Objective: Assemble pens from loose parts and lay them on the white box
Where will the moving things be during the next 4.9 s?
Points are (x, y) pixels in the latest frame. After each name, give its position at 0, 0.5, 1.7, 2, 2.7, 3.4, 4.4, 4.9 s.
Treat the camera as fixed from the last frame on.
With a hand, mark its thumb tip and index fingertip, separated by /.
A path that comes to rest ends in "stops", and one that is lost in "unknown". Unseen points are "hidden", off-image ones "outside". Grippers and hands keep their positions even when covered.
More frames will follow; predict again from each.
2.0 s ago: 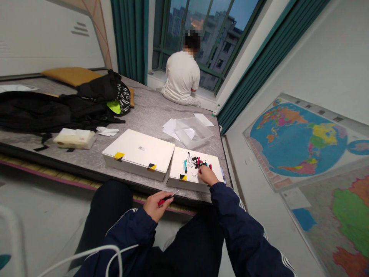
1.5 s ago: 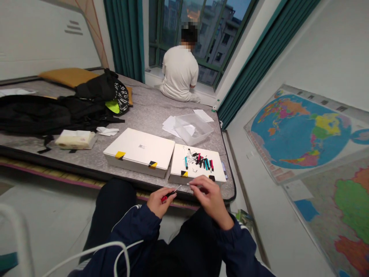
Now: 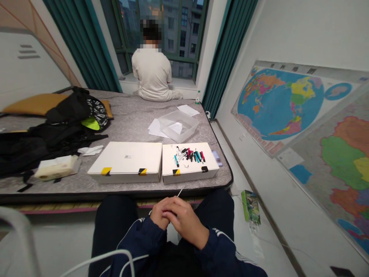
red and black pen: (176, 198) (164, 202) (161, 199) (164, 204) (164, 202) (159, 202) (164, 201) (166, 199)
left hand: (171, 209)/(178, 207) (169, 202)/(173, 199) (166, 197)/(170, 194) (166, 207)/(174, 199) (170, 201)/(174, 195) (165, 197)/(170, 197) (170, 201)/(171, 197) (168, 202)/(170, 196)
right hand: (165, 213)/(161, 213) (171, 197)/(169, 189) (177, 176)/(176, 177) (162, 208)/(158, 210) (173, 197)/(171, 195) (175, 203)/(169, 202) (179, 203)/(171, 200) (179, 202)/(172, 200)

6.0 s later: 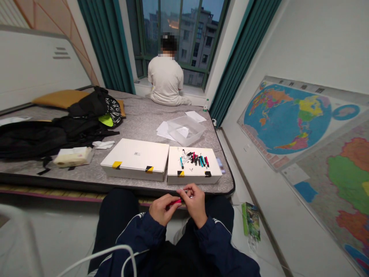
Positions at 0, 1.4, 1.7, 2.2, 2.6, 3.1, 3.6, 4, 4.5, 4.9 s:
red and black pen: (178, 201) (180, 207) (179, 206) (180, 205) (181, 195) (181, 198) (179, 196) (170, 202) (168, 194) (167, 195)
left hand: (179, 203)/(181, 200) (179, 209)/(182, 204) (178, 208)/(182, 203) (178, 207)/(181, 202) (172, 197)/(172, 191) (178, 197)/(178, 192) (171, 192)/(172, 186) (171, 193)/(173, 189) (171, 195)/(172, 190) (174, 196)/(172, 191)
right hand: (179, 191)/(183, 192) (188, 205)/(189, 210) (189, 205)/(187, 208) (189, 205)/(186, 204) (195, 196)/(193, 199) (187, 198)/(181, 204) (187, 200)/(185, 202) (176, 210)/(175, 213) (206, 178)/(206, 179) (206, 175)/(206, 172)

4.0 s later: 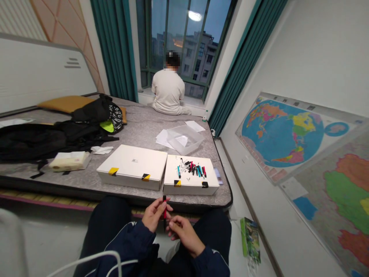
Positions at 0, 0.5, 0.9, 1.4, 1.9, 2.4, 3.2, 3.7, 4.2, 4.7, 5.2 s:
red and black pen: (165, 213) (163, 204) (162, 205) (165, 213) (163, 214) (159, 200) (156, 194) (155, 199) (158, 202) (158, 206) (166, 213)
left hand: (166, 202)/(169, 199) (166, 205)/(167, 200) (169, 206)/(168, 201) (167, 200)/(160, 190) (166, 203)/(161, 196) (162, 199)/(159, 193) (159, 196)/(159, 192) (161, 200)/(161, 195) (161, 204)/(162, 198) (163, 207)/(166, 201) (169, 216)/(173, 210)
right hand: (170, 221)/(170, 225) (203, 188)/(203, 190) (203, 185)/(203, 182) (201, 188)/(202, 182) (186, 169)/(185, 166) (179, 166)/(179, 165) (175, 168)/(175, 169) (167, 194)/(162, 195) (167, 197)/(162, 197) (169, 202)/(168, 203) (173, 207)/(175, 219)

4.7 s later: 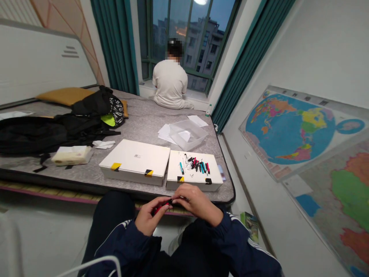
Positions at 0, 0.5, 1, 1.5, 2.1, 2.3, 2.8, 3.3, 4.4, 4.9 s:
red and black pen: (163, 205) (172, 211) (175, 217) (176, 217) (178, 218) (178, 217) (178, 216) (180, 216) (184, 209) (185, 204)
left hand: (168, 206)/(171, 199) (174, 214)/(178, 208) (176, 218)/(180, 213) (176, 220)/(181, 215) (177, 220)/(182, 215) (177, 220)/(181, 215) (177, 219)/(182, 214) (176, 218)/(182, 213) (171, 215)/(175, 208) (169, 208)/(168, 204)
right hand: (174, 201)/(173, 202) (178, 206)/(180, 217) (182, 213)/(185, 223) (183, 213)/(184, 221) (185, 212)/(184, 220) (185, 214)/(183, 218) (183, 211)/(185, 225) (186, 211)/(185, 219) (198, 203)/(198, 216) (203, 200)/(201, 212)

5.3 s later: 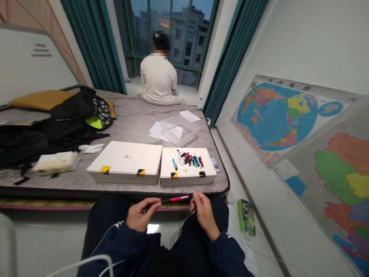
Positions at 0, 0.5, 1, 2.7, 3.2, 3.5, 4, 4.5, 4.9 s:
red and black pen: (176, 199) (176, 199) (174, 200) (117, 152) (108, 153) (103, 154) stops
left hand: (159, 203)/(159, 201) (159, 203)/(159, 201) (158, 203)/(160, 201) (112, 156)/(110, 158) unknown
right hand: (195, 193)/(192, 203) (194, 194)/(192, 203) (192, 194)/(192, 205) (191, 195)/(192, 208) (184, 195)/(187, 209) (179, 190)/(183, 202) (183, 155)/(185, 160) (190, 155)/(193, 161) (191, 156)/(193, 161)

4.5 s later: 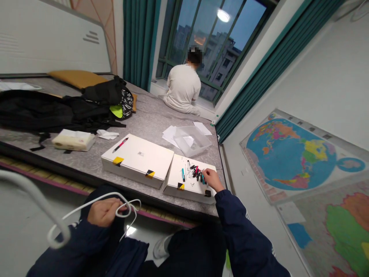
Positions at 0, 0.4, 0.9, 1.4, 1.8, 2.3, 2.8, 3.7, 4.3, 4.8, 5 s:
teal pen barrel: (183, 175) (183, 175) (183, 175) (183, 175) (184, 173) (183, 173) (185, 172) (156, 191) (158, 199) (165, 199) (164, 203)
left hand: (120, 201)/(125, 212) (131, 203)/(135, 206) (132, 204)/(137, 202) (130, 193)/(135, 206) (126, 190)/(125, 208) (123, 190)/(123, 206) (123, 189)/(123, 204) unknown
right hand: (203, 171)/(204, 177) (203, 172)/(204, 178) (195, 185)/(193, 182) (188, 177)/(189, 178) (186, 179)/(189, 179) (188, 180)/(189, 179) (189, 177)/(189, 178) (163, 200)/(162, 199) (161, 210)/(161, 209) (167, 209)/(167, 208) (168, 211)/(167, 211)

